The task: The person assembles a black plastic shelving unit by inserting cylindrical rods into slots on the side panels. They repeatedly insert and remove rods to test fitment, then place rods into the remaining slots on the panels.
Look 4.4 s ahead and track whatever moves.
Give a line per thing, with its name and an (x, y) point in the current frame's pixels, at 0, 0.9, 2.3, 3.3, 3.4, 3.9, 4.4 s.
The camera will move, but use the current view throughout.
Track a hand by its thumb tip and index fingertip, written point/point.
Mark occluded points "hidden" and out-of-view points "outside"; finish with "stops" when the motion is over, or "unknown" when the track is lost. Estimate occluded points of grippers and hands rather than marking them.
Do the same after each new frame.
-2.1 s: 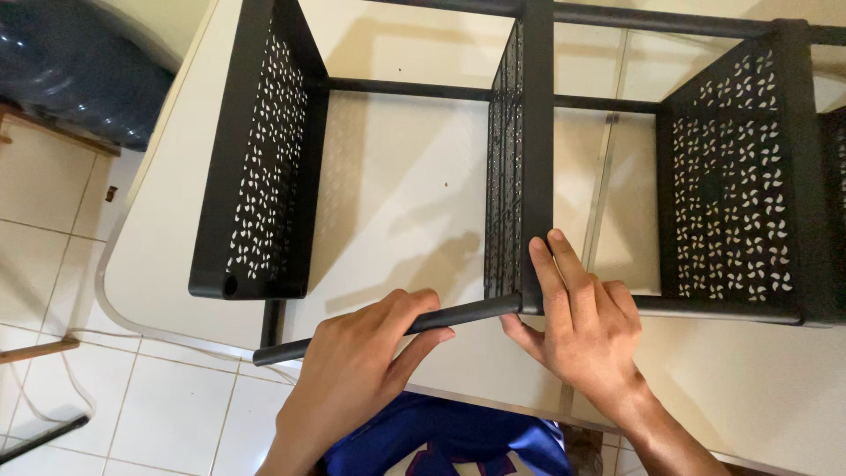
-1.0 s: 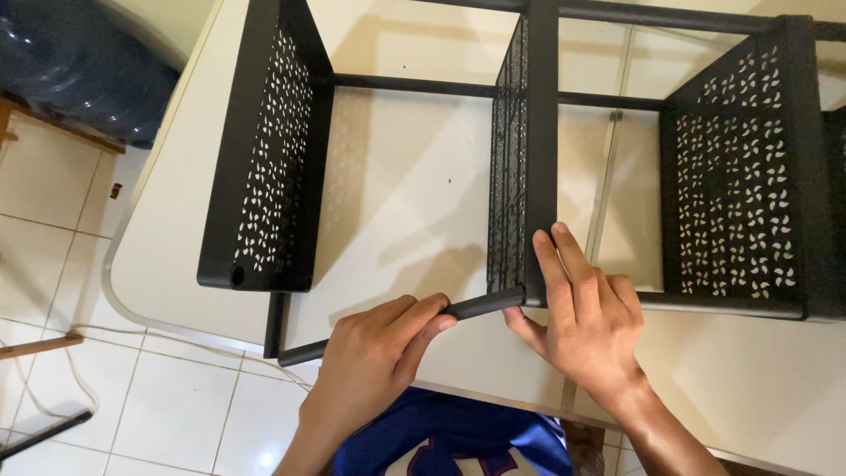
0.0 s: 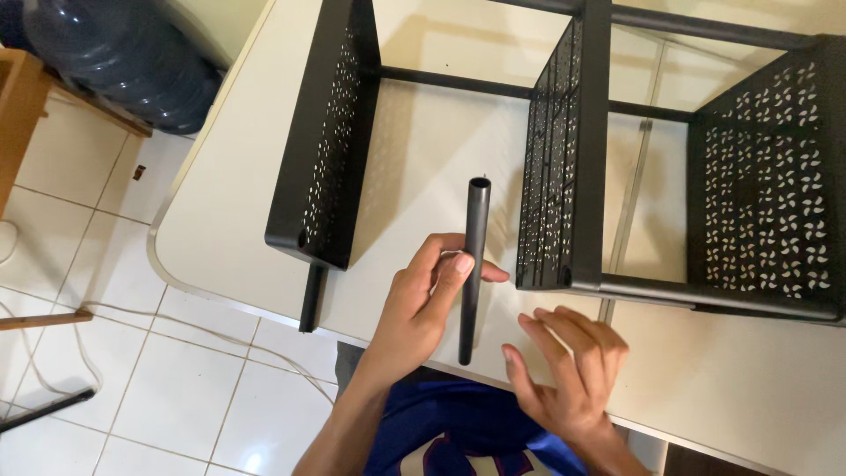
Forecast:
black cylindrical rod: (472, 271) (488, 285) (439, 318) (486, 338) (492, 336) (490, 313) (478, 312)
left hand: (463, 257)/(475, 255) (502, 244)/(495, 230) (310, 290)/(340, 298) (351, 362)/(363, 351) (363, 377)/(373, 365) (424, 406)/(424, 401) (434, 410)/(444, 403)
right hand: (505, 340)/(527, 315) (473, 385)/(473, 360) (542, 355)/(542, 328) (604, 340)/(610, 303) (605, 324)/(611, 288) (555, 253)/(549, 217) (523, 241)/(513, 214)

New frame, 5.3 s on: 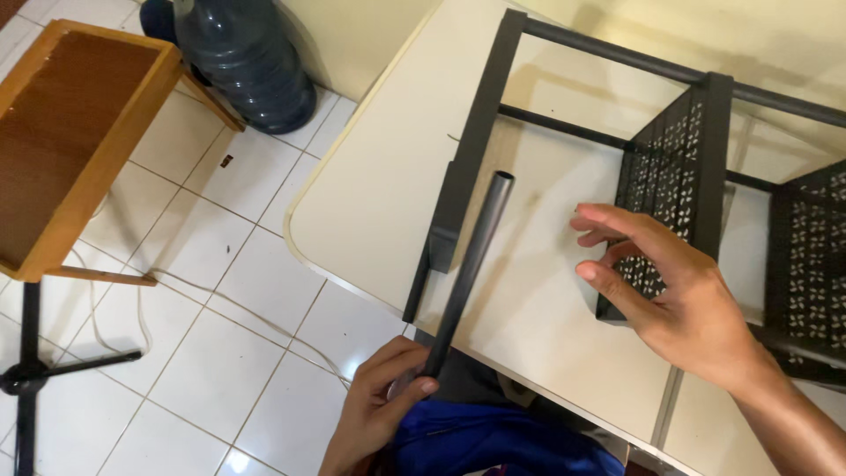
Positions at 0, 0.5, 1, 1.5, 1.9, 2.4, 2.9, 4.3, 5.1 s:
black plastic shelving unit: (677, 198) (677, 198) (677, 198) (677, 198) (677, 198) (677, 198) (664, 223) (694, 189) (699, 202)
black cylindrical rod: (467, 278) (378, 195) (414, 221) (415, 218) (398, 257) stops
black cylindrical rod: (615, 53) (615, 53) (615, 53) (615, 53) (615, 53) (615, 53) (605, 61) (633, 78) (581, 189)
left hand: (438, 386)/(439, 359) (366, 283)/(361, 253) (398, 274)/(391, 255) (391, 265)/(388, 259) (405, 212)/(404, 200) (459, 193)/(426, 175) (452, 196)/(437, 167) (420, 248)/(399, 216) (415, 253)/(401, 236)
right hand: (579, 273)/(582, 207) (510, 254)/(497, 195) (519, 268)/(507, 227) (535, 275)/(524, 241) (585, 263)/(578, 220) (648, 242)/(703, 192) (651, 242)/(661, 221) (619, 277)/(682, 249) (594, 296)/(626, 289)

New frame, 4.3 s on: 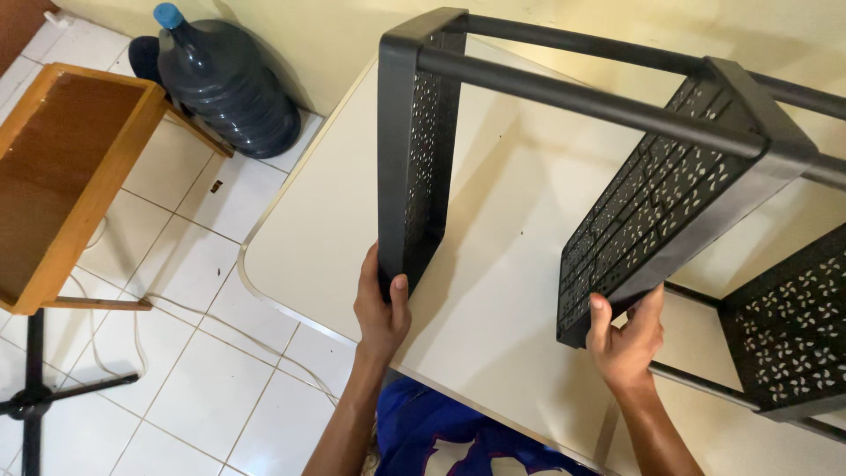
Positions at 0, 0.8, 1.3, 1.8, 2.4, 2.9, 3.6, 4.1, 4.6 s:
black plastic shelving unit: (661, 205) (669, 217) (678, 234) (682, 223) (682, 223) (681, 202) (689, 195) (692, 198) (686, 204)
black cylindrical rod: (588, 103) (549, 210) (541, 248) (556, 238) (556, 238) (552, 216) (559, 208) (559, 207) (550, 211)
left hand: (398, 271)/(377, 241) (395, 276)/(380, 260) (389, 267)/(382, 246) (395, 259)/(364, 233) (565, 270)/(602, 224) (615, 210)/(561, 249) (585, 249)/(595, 226) (621, 200)/(571, 248) (602, 201)/(568, 247)
right hand: (596, 292)/(655, 264) (576, 311)/(607, 303) (580, 322)/(623, 303) (640, 331)/(670, 336) (632, 298)/(723, 252) (621, 282)/(712, 239) (619, 275)/(701, 235) (627, 268)/(704, 227) (618, 273)/(692, 228)

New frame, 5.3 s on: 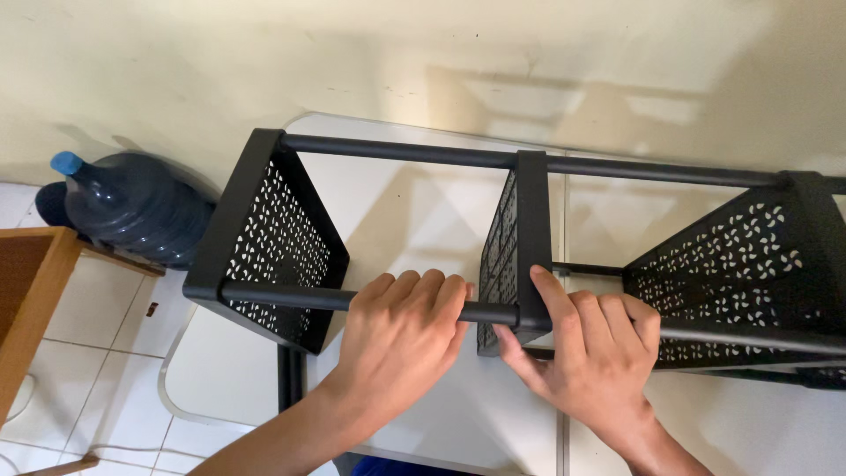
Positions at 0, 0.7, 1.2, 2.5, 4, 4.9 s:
left hand: (457, 307)/(444, 306) (447, 262)/(421, 300) (425, 312)/(415, 323) (452, 298)/(450, 298) (463, 255)/(429, 309) (441, 307)/(429, 317)

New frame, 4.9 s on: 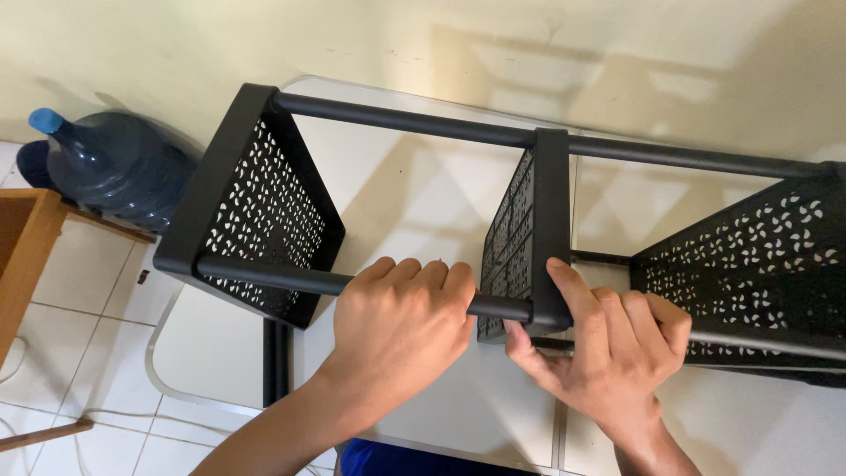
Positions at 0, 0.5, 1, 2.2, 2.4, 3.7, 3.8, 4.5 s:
black cylindrical rod: (365, 288) (366, 286) (368, 286) (362, 288) (363, 285) (388, 312) (389, 321) (388, 288)
left hand: (448, 301)/(436, 312) (468, 279)/(445, 303) (451, 280)/(452, 272) (443, 280)/(427, 300) (447, 280)/(432, 296) (493, 291)/(455, 323) (490, 301)/(455, 324) (433, 328)/(422, 298)

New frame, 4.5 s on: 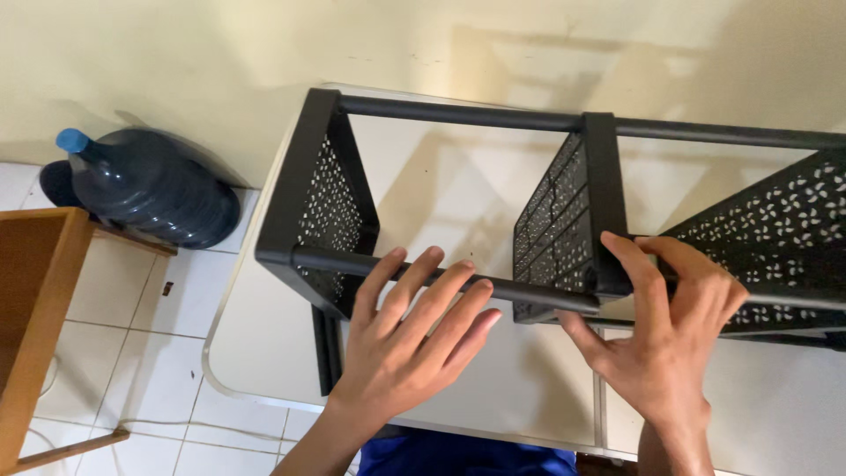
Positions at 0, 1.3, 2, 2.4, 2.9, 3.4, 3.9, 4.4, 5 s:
black plastic shelving unit: (578, 222) (533, 202) stops
black cylindrical rod: (446, 280) (523, 298) (505, 286) (489, 288) (513, 288) (512, 289) (493, 287) (495, 289) (505, 293)
left hand: (489, 315)/(481, 288) (369, 299)/(357, 254) (370, 289)/(350, 247) (375, 288)/(350, 248) (376, 292)/(358, 248) (377, 292)/(357, 248) (378, 297)/(353, 249) stops
right hand: (556, 300)/(616, 237) (448, 310)/(476, 294) (423, 296)/(453, 281) (394, 258)/(430, 271) (419, 289)/(448, 279) (425, 298)/(452, 284) (393, 259)/(419, 261) (392, 267)/(427, 283) (405, 301)/(431, 290)

